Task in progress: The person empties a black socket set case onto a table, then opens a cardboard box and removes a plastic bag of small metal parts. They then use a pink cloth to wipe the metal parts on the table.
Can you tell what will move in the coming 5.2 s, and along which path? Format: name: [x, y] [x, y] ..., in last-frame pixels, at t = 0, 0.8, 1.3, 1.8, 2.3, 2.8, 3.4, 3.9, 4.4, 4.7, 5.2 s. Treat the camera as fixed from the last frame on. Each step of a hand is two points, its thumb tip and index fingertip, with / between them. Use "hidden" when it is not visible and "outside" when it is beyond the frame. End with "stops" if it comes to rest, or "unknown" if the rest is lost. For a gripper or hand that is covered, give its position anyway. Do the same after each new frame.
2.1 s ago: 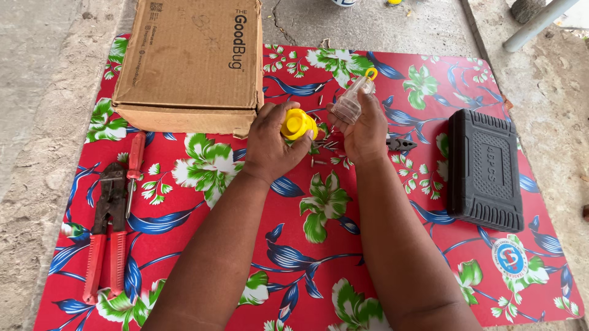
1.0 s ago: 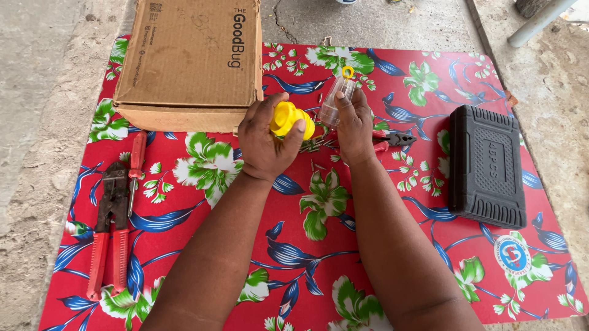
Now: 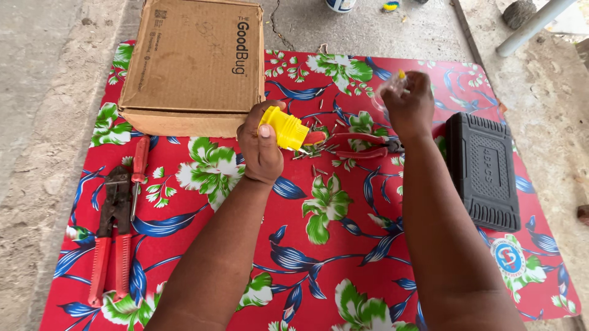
yellow plastic bit holder: [284, 130] [267, 123] [273, 126] [279, 128] [292, 134] [299, 137] [300, 130] [307, 133] stops
red-handled pliers: [368, 145] [365, 145] [378, 138] stops
small red and yellow screwdriver handle: [313, 138] [305, 168] [301, 186] [297, 186] [298, 206] [308, 206] stops
bunch of small metal screwdriver bits: [318, 149] [297, 154] [290, 161] [291, 161] [320, 170] [313, 180] stops
left hand: [264, 125]/[280, 105] [250, 119]/[261, 98] [260, 124]/[267, 100] [268, 126]/[271, 102] [283, 131]/[287, 111] [302, 129]/[296, 123] [304, 124]/[290, 115] [310, 130]/[298, 120] [307, 136]/[295, 113] [310, 144]/[302, 120] [308, 147]/[307, 115]
right hand: [388, 90]/[407, 76] [290, 141]/[295, 113] [301, 195]/[303, 151] [303, 187]/[306, 141] [297, 244]/[281, 177] [311, 171]/[317, 159] [310, 164]/[319, 151] [315, 156]/[323, 152] [330, 141]/[328, 141] [334, 138]/[333, 135] [332, 138]/[333, 137]

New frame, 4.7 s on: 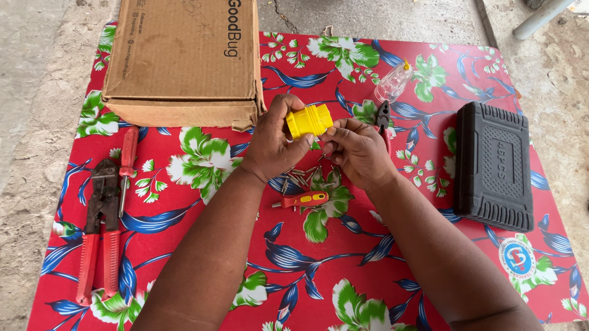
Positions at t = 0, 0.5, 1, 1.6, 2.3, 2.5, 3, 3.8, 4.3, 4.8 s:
yellow plastic bit holder: [309, 121] [310, 122] [309, 126] [309, 130] [313, 135] [311, 134] [309, 137] [309, 131] [310, 131] [315, 134]
left hand: [308, 135]/[300, 109] [306, 138]/[305, 104] [309, 141]/[309, 109] [306, 144]/[312, 114] [313, 153]/[316, 118] [307, 150]/[314, 118] [308, 152]/[313, 124] [307, 145]/[308, 114] [310, 146]/[310, 114] [313, 148]/[316, 116]
right hand: [333, 129]/[333, 126] [332, 129]/[333, 127] [331, 130]/[326, 124] [327, 139]/[327, 133] [332, 144]/[336, 140] [340, 134]/[341, 132] [315, 153]/[323, 130] [336, 130]/[332, 122] [330, 138]/[340, 119] [340, 142]/[345, 126]

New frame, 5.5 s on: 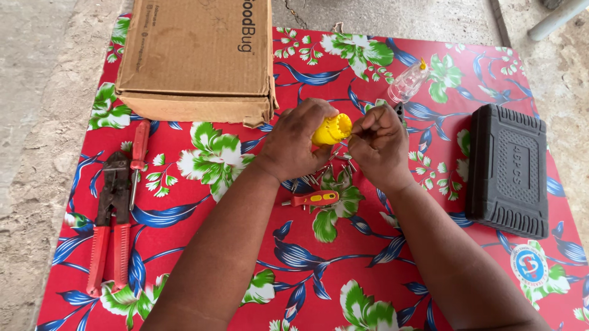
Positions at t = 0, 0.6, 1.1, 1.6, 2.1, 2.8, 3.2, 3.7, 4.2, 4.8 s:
yellow plastic bit holder: [331, 131] [315, 120] [322, 122] [332, 126] [325, 122] [320, 115] [327, 129] [324, 118] [330, 125] [321, 116]
clear plastic cover with yellow loop: [407, 83] [407, 83] [407, 83] [407, 83] [407, 83] [407, 83] [407, 83] [407, 83] [414, 75] [341, 98]
left hand: [328, 147]/[332, 113] [317, 132]/[312, 99] [320, 134]/[318, 103] [330, 142]/[329, 110] [319, 132]/[322, 104] [317, 131]/[312, 99] [329, 142]/[319, 113] [322, 132]/[317, 99] [329, 140]/[325, 106] [326, 127]/[308, 89]
right hand: [356, 140]/[365, 127] [339, 159]/[340, 146] [339, 133]/[342, 127] [354, 135]/[355, 132] [382, 117]/[377, 116] [344, 145]/[347, 137] [324, 147]/[340, 114] [420, 93]/[432, 84] [389, 95]/[407, 66] [331, 160]/[335, 106]

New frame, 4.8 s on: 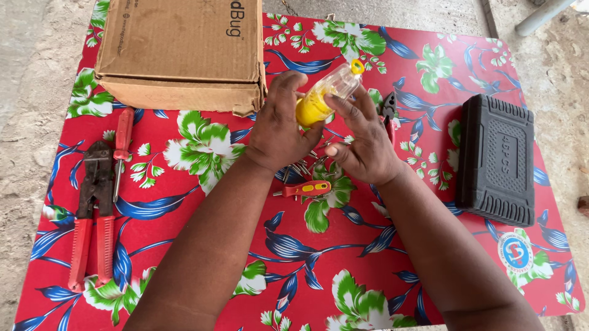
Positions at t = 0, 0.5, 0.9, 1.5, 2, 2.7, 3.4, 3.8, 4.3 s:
yellow plastic bit holder: [315, 107] [328, 117] [379, 69] [432, 52] [439, 58] stops
clear plastic cover with yellow loop: [338, 85] [332, 84] [401, 33] [453, 31] [459, 38] stops
red-handled screwdriver: [121, 152] [121, 152] [121, 152] [121, 152] [121, 152] [133, 138] [347, 109] [349, 124] [346, 127]
left hand: [320, 119]/[301, 77] [335, 129]/[311, 80] [329, 126]/[315, 82] [324, 120]/[319, 84] [342, 124]/[350, 105] [138, 152]/[110, 147] [340, 117]/[334, 107] [354, 140]/[335, 119] [117, 232]/[57, 217]
right hand: [325, 152]/[329, 96] [323, 148]/[319, 107] [373, 88]/[383, 49] [416, 62]/[429, 46] [375, 119]/[403, 86] [368, 122]/[393, 99] [395, 110]/[401, 99] [393, 112]/[398, 103] [390, 113]/[397, 106]

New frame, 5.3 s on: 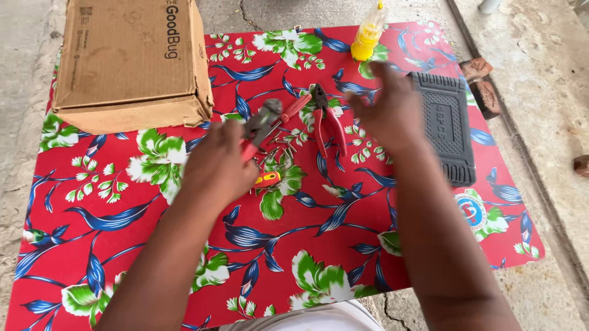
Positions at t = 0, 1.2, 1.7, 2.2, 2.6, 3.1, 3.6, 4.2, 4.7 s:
black socket set case: [442, 128] [434, 130] [426, 133] [375, 96] [254, 98] [271, 96] [274, 98] [280, 98] [274, 89]
left hand: [248, 161]/[233, 131] [425, 178]/[377, 144] [434, 172]/[390, 145] [317, 129]/[313, 98] [180, 105]/[194, 92] [203, 115]/[217, 100] [202, 118]/[221, 102] [246, 164]/[238, 100] [245, 162]/[226, 94]
right hand: [348, 97]/[373, 70] [455, 134]/[456, 146] [447, 136]/[439, 142] [427, 104]/[406, 97] [297, 121]/[286, 98] [296, 118]/[294, 98] [301, 121]/[297, 111] [328, 118]/[297, 105] [304, 129]/[288, 104]

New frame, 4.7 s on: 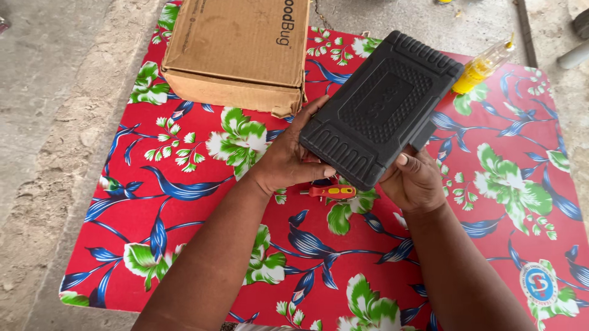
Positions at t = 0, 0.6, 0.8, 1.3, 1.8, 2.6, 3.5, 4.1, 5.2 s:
black socket set case: [382, 108] [388, 116] [385, 121] [372, 122] [408, 115] [389, 111] [380, 118] [375, 119] [383, 115]
left hand: [331, 172]/[327, 98] [345, 180]/[334, 104] [347, 185]/[335, 106] [60, 72]/outside [365, 186]/[356, 104] [355, 179]/[333, 102] [353, 189]/[335, 118] [349, 180]/[340, 123] [361, 185]/[332, 120]
right hand: [400, 157]/[385, 125] [403, 163]/[382, 131] [413, 162]/[383, 128] [400, 157]/[381, 126] [421, 154]/[396, 120] [393, 161]/[378, 126] [390, 163]/[370, 134] [389, 166]/[369, 126] [370, 170]/[370, 127]

